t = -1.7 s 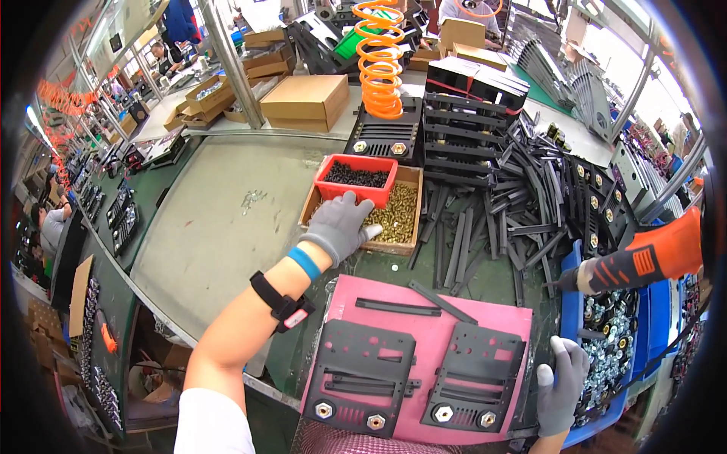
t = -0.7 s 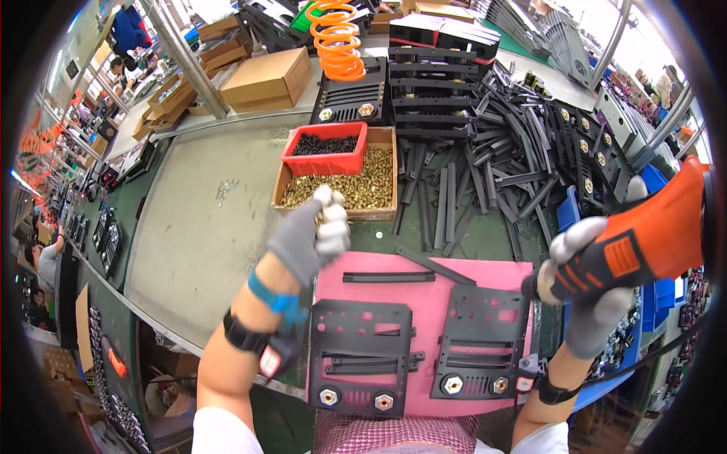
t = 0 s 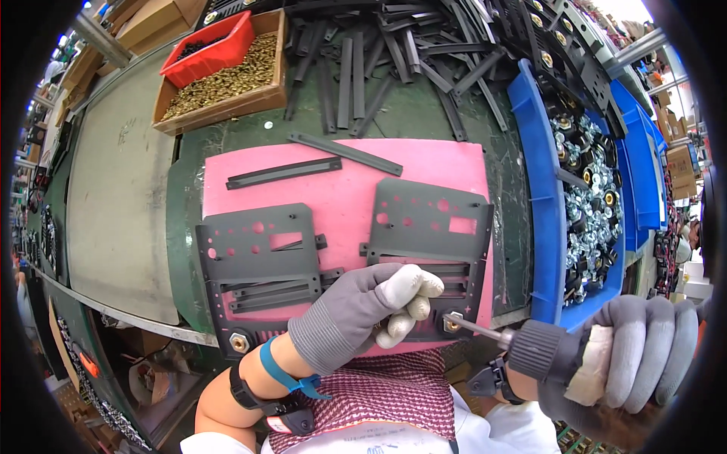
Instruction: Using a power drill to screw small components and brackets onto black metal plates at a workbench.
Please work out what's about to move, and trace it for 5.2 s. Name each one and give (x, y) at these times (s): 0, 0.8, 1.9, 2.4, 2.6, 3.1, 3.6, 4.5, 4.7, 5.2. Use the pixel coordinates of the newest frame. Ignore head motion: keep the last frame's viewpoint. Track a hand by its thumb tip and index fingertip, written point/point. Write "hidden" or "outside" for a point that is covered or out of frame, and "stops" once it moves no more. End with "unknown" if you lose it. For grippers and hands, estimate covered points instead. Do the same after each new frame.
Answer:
orange and black power drill: (636, 369) (611, 349) (596, 249) (583, 238) (582, 216) (584, 213) (587, 222) (591, 225) (591, 227) (586, 227)
black metal plate with slats: (429, 252) (429, 252) (411, 251) (415, 249) (443, 253) (450, 251) (454, 253) (460, 246) stops
brass screw: hidden (453, 299) (480, 247) (474, 245) (474, 245) (472, 242) (470, 248) (464, 242) stops
left hand: (406, 259)/(429, 294) (401, 297)/(419, 322) (395, 348)/(391, 336) (410, 339)/(408, 322) (441, 260)/(442, 218) stops

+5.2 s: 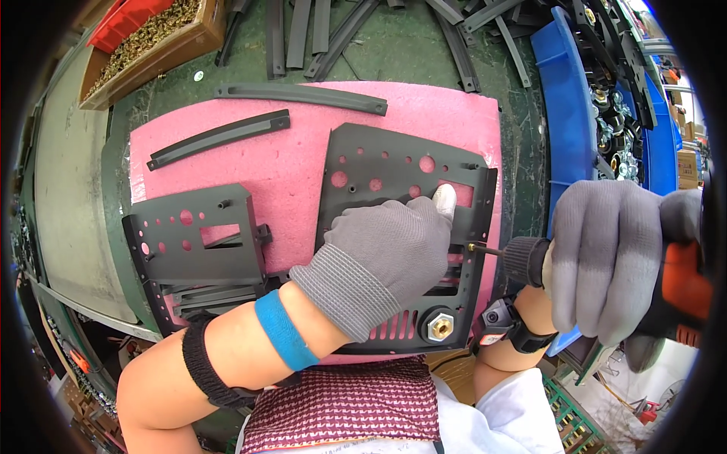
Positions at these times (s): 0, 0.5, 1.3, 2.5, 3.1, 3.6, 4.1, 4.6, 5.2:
orange and black power drill: (642, 270) (644, 277) (678, 323) outside hidden (635, 348) (632, 333) (627, 384) (612, 429)
black metal plate with slats: (458, 233) (457, 232) (411, 262) (411, 262) (411, 262) (406, 248) (410, 252) (423, 265) (423, 265)
brass screw: (471, 246) (472, 249) (475, 284) (475, 284) (475, 284) (471, 260) (473, 266) (479, 278) (479, 278)
brass screw: hidden hidden hidden (405, 304) (422, 337) (480, 282) (475, 285) stops
left hand: (432, 245)/(434, 189) (432, 245)/(436, 190) (452, 229)/(459, 217) (420, 317)/(410, 336) (411, 321)/(413, 326) (373, 362)/(384, 347) (376, 365)/(389, 349) (402, 353)/(405, 326) (417, 313)/(418, 320)

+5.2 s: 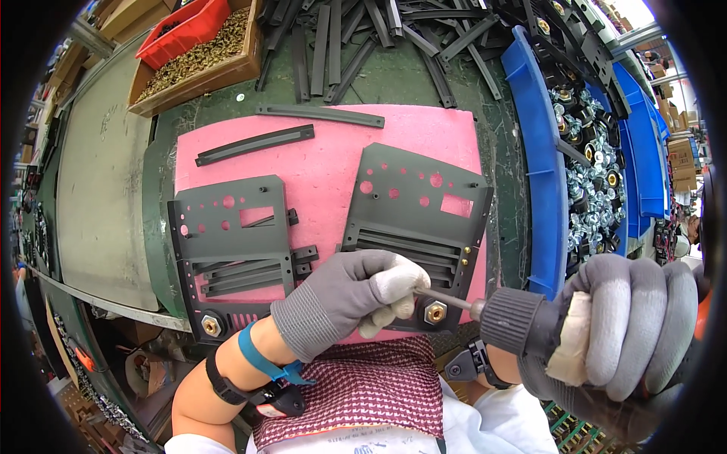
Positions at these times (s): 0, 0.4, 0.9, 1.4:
orange and black power drill: (613, 340) (609, 342) (606, 352) (605, 292)
brass screw: (416, 287) (406, 278) (435, 275) (468, 270)
left hand: (413, 267)/(417, 286) (404, 249)/(421, 272) (402, 258)/(431, 297) (391, 350)/(393, 323)
right hand: (642, 379)/(644, 366) (655, 393)/(640, 367) (640, 387)/(640, 362) (629, 311)/(642, 217)

